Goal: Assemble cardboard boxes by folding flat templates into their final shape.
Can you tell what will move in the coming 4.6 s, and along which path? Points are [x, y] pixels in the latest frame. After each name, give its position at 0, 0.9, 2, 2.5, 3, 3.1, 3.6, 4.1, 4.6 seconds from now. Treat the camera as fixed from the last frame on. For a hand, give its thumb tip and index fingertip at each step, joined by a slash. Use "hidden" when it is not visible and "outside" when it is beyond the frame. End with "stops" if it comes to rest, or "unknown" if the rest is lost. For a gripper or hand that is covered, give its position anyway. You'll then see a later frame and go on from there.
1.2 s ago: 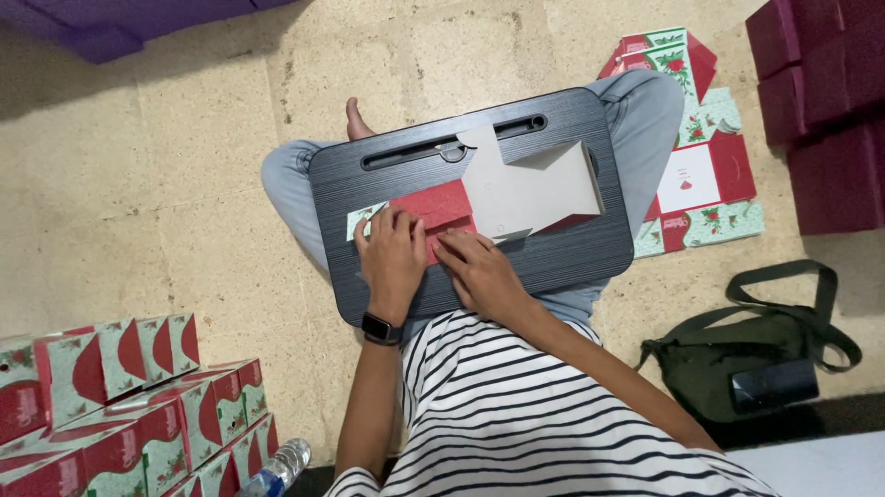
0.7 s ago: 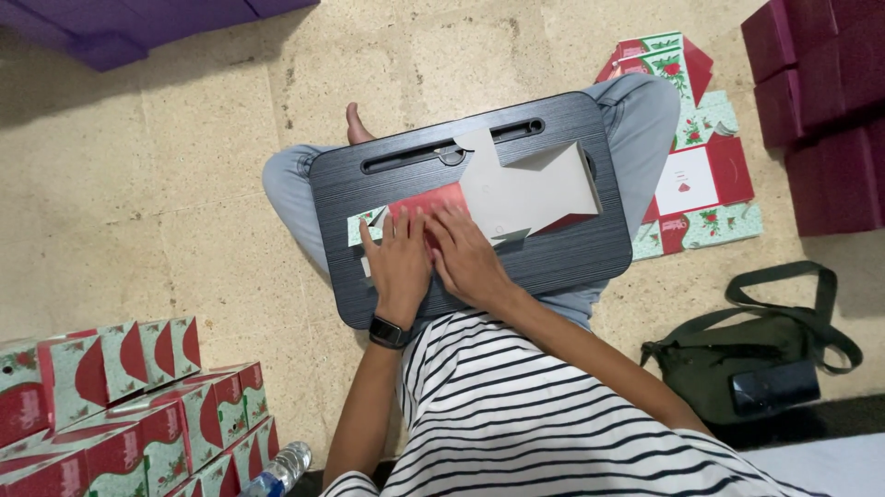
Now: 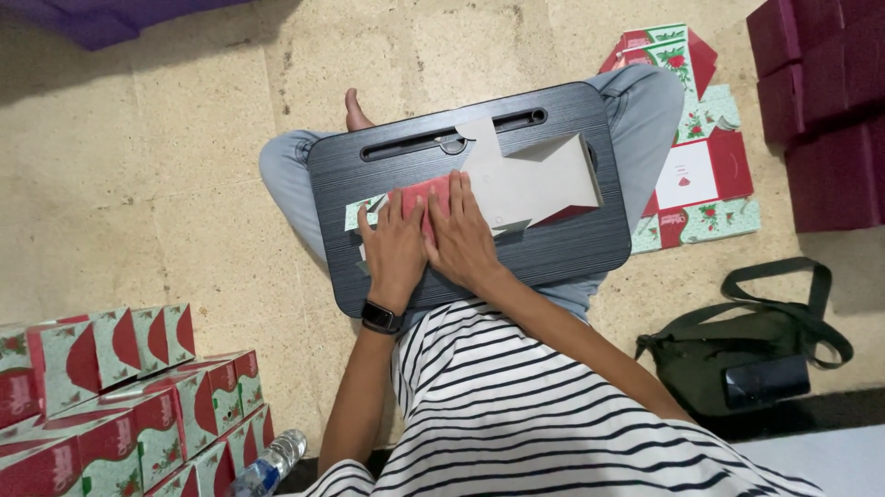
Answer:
red and green cardboard box template: [481, 197] [457, 237] [455, 241] [454, 242] [452, 241] [446, 245] [446, 242] [445, 246] [452, 253]
left hand: [423, 231]/[421, 202] [413, 233]/[401, 222] [441, 245]/[461, 216] [446, 244]/[460, 214] [442, 244]/[456, 208] [439, 243]/[455, 206] [441, 241]/[455, 205] [441, 246]/[455, 206] [452, 268]/[456, 211]
right hand: [423, 235]/[431, 190] [486, 194]/[472, 151] [480, 263]/[468, 234] [455, 258]/[461, 220] [458, 243]/[468, 215] [467, 240]/[473, 212] [471, 246]/[461, 209] [472, 240]/[470, 224] [488, 248]/[480, 238]

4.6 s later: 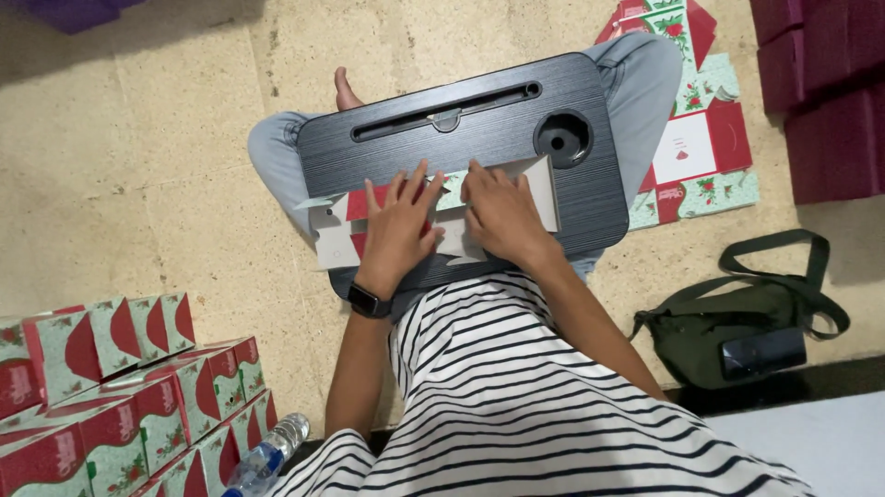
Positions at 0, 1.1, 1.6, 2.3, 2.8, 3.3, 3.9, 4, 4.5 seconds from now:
red and green cardboard box template: [438, 217] [448, 207] [356, 186] [413, 218] [425, 212] [414, 211] [421, 197] stops
left hand: [440, 232]/[442, 173] [415, 280]/[412, 279] [408, 263]/[394, 261] [437, 246]/[433, 224] [462, 271]/[458, 239] [474, 268]/[454, 203] [484, 261]/[466, 198] [486, 261]/[468, 198] [486, 257]/[472, 203]
right hand: [474, 210]/[467, 200] [564, 213]/[570, 191] [455, 358]/[450, 244] [496, 233]/[490, 233] [520, 209]/[525, 189] [483, 228]/[490, 177] [470, 226]/[475, 177] [469, 226]/[475, 177] [489, 217]/[495, 167]

